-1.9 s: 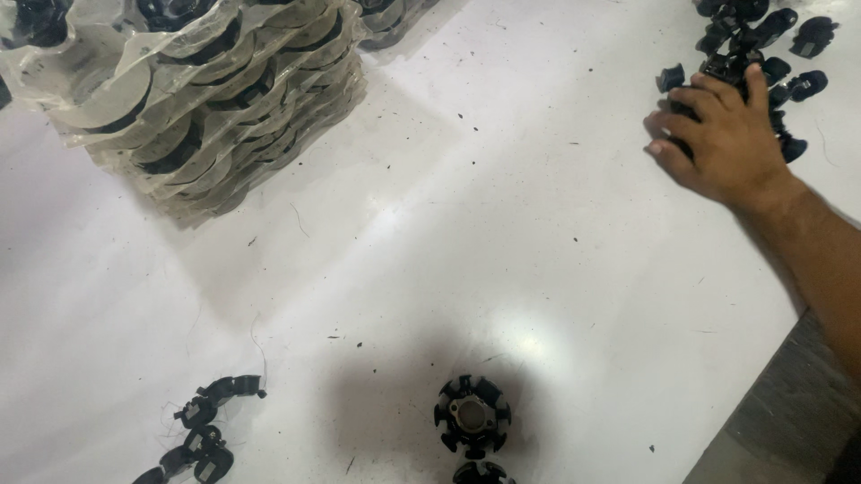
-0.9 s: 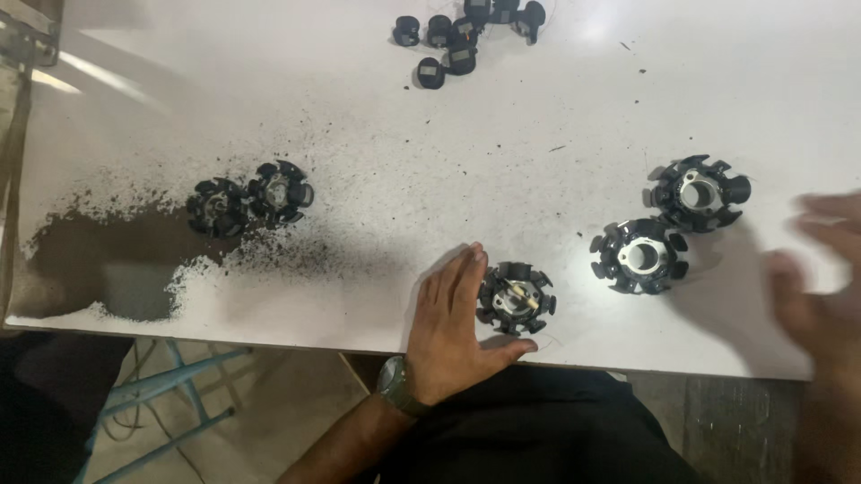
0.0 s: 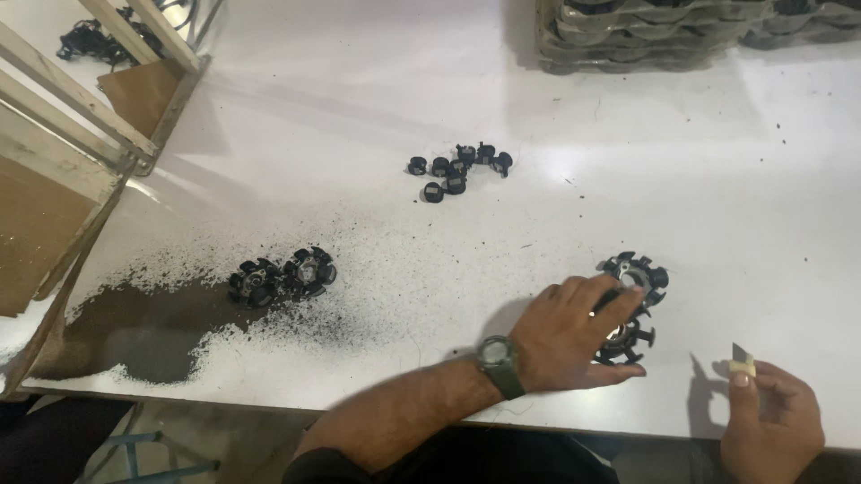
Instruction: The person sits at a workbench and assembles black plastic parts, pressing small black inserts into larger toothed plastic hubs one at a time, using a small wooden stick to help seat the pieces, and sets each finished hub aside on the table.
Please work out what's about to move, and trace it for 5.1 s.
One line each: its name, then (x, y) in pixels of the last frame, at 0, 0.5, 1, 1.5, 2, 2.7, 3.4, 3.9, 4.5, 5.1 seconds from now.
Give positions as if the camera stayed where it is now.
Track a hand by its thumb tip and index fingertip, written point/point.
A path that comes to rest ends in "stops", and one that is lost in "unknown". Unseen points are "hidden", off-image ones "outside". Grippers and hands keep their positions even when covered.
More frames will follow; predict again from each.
black toothed hub: (615, 327) (632, 321) (696, 273) (694, 251) outside outside hidden hidden hidden hidden
black toothed hub: (309, 270) (309, 270) (309, 270) (309, 270) (309, 270) (309, 270) (309, 270) (309, 270) (368, 250) (505, 363)
small blade with pale handle: (741, 363) (757, 374) (847, 385) (813, 390) outside outside hidden hidden (557, 349) (563, 362)
left hand: (623, 376)/(624, 297) (645, 358)/(648, 289) (702, 313)/(715, 248) (704, 295)/(702, 227) outside outside (710, 346)/(733, 302) (432, 424)/(430, 370) (380, 277)/(386, 217) (526, 399)/(498, 357)
right hand: (742, 377)/(748, 385) (761, 386)/(765, 397) (846, 398)/(849, 403) (810, 388)/(813, 396) outside outside outside unknown

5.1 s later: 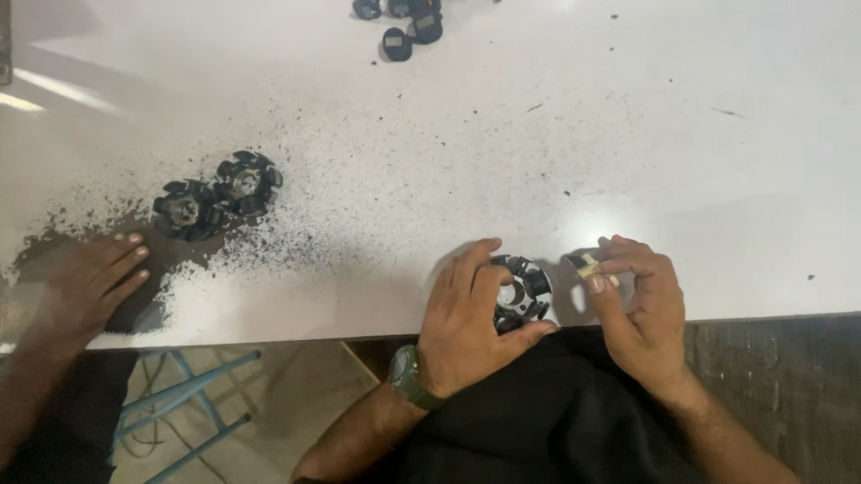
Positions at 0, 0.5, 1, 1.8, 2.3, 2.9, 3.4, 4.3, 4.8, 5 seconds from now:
black toothed hub: (517, 293) (511, 295) (526, 292) (522, 296) (528, 293) (529, 289) (527, 301) (522, 302) (529, 308) (531, 308)
small blade with pale handle: (587, 266) (549, 276) (568, 288) (559, 305) (562, 303) (558, 303) (577, 289) (562, 294) (552, 306) (555, 305)
left hand: (544, 322)/(506, 279) (483, 281)/(469, 276) (535, 302)/(519, 274) (523, 297)/(520, 285) (529, 290)/(521, 284) (527, 290)/(519, 279) (517, 290)/(510, 262) (507, 295)/(509, 282) stops
right hand: (591, 278)/(600, 264) (543, 284)/(552, 271) (559, 294)/(573, 278) (549, 305)/(556, 294) (552, 304)/(559, 292) (551, 300)/(555, 292) (563, 289)/(572, 280) (549, 289)/(556, 283) (545, 307)/(553, 301) (543, 303)/(549, 296)

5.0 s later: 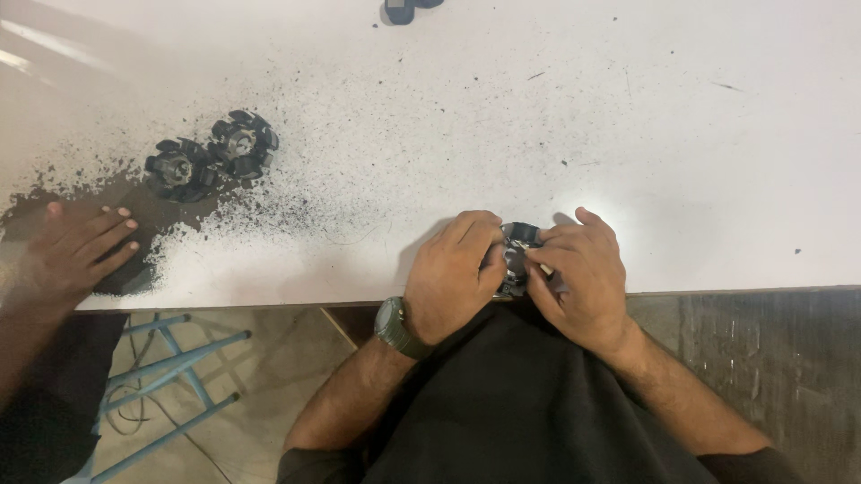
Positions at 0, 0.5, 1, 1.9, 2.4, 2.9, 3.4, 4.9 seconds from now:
black toothed hub: (515, 259) (521, 259) (525, 256) (708, 161) (678, 151) (685, 159) (715, 173) (715, 173)
black toothed hub: (242, 144) (242, 144) (242, 144) (243, 125) (335, 152) (481, 216) (522, 247) (512, 247)
small blade with pale handle: (540, 263) (539, 263) (539, 263) (741, 148) (671, 143) (676, 165) (581, 243) (557, 238)
left hand: (496, 250)/(495, 236) (498, 258)/(496, 247) (503, 263)/(500, 252) (276, 160)/(227, 58) (352, 191)/(330, 119) (517, 248)/(465, 175) (536, 287)/(495, 214) (462, 280)/(451, 255)
right hand: (529, 263)/(535, 253) (526, 262)/(534, 255) (529, 262)/(535, 253) (728, 180)/(743, 167) (665, 156)/(686, 148) (667, 169)/(685, 160) (573, 247)/(589, 236) (552, 245)/(564, 231)

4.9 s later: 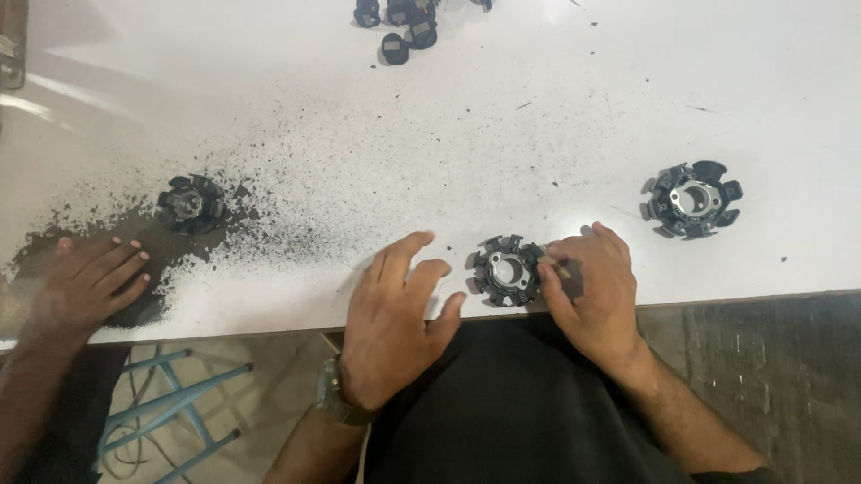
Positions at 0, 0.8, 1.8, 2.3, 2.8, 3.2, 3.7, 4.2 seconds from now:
black toothed hub: (507, 270) (504, 264) (512, 265) (513, 263) (519, 262) stops
small blade with pale handle: (549, 261) (544, 283) (552, 282) stops
left hand: (460, 303)/(448, 280) (507, 270)/(503, 256) (514, 268)/(508, 256) stops
right hand: (545, 267)/(555, 254) (534, 280)/(540, 268) (543, 280)/(550, 269) (541, 280)/(548, 269) (544, 280)/(548, 270) (544, 285)/(553, 273) (545, 282)/(548, 270) (545, 279)/(546, 269)

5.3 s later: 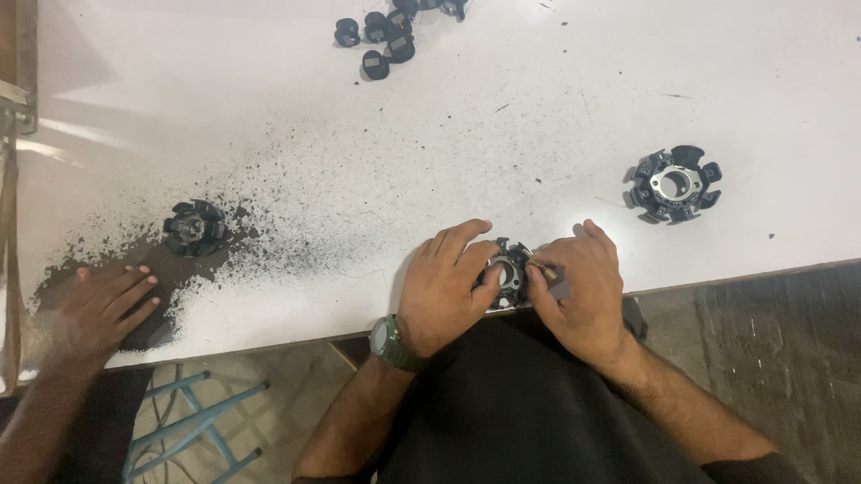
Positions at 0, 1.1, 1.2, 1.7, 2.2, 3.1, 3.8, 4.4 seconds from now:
black toothed hub: (504, 274) (509, 275) (508, 274) (511, 270) (509, 269) (665, 189) (694, 186) (694, 186)
black toothed hub: (194, 229) (194, 229) (194, 229) (194, 229) (194, 229) (256, 219) (488, 271) (498, 268)
small blade with pale handle: (542, 266) (537, 281) (537, 280) (536, 283) (533, 276) (667, 182) (604, 229) (533, 281)
left hand: (492, 270)/(491, 250) (495, 258)/(494, 249) (495, 261)/(494, 251) (492, 273)/(491, 259) (493, 274)/(490, 258) (298, 261)/(199, 207) (516, 309)/(477, 226) (500, 276)/(494, 261)
right hand: (533, 271)/(539, 259) (526, 279)/(533, 271) (526, 279)/(532, 270) (527, 279)/(533, 273) (523, 276)/(522, 266) (676, 209)/(673, 207) (607, 243)/(607, 233) (527, 287)/(533, 267)

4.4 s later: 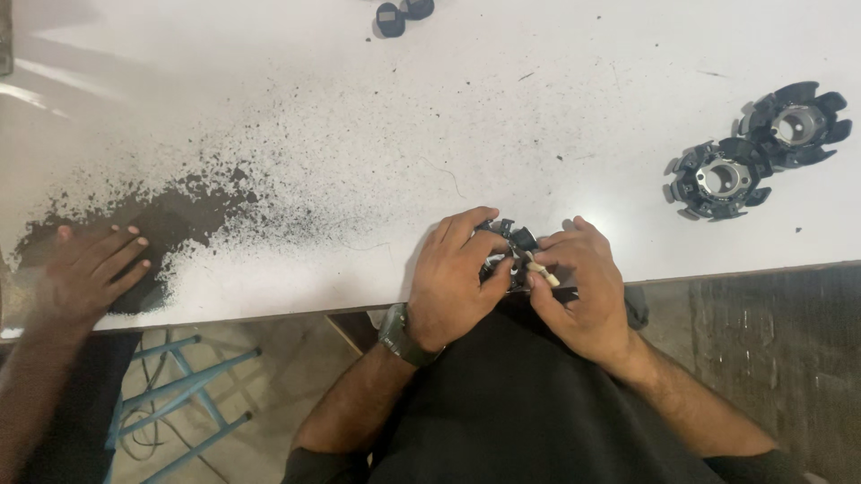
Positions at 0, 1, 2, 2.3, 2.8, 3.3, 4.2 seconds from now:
black toothed hub: (506, 255) (507, 253) (505, 258) (502, 262) (500, 265) (510, 273) (510, 264)
left hand: (506, 263)/(501, 247) (507, 253)/(500, 248) (502, 257)/(498, 252) (499, 256)/(492, 251) (488, 249)/(488, 239) (494, 252)/(497, 237) (494, 265)/(491, 256)
right hand: (533, 276)/(543, 256) (533, 268)/(535, 253) (528, 268)/(528, 255) (532, 270)/(530, 257) (531, 259)/(536, 246) (526, 272)/(535, 262) (523, 272)/(525, 264)

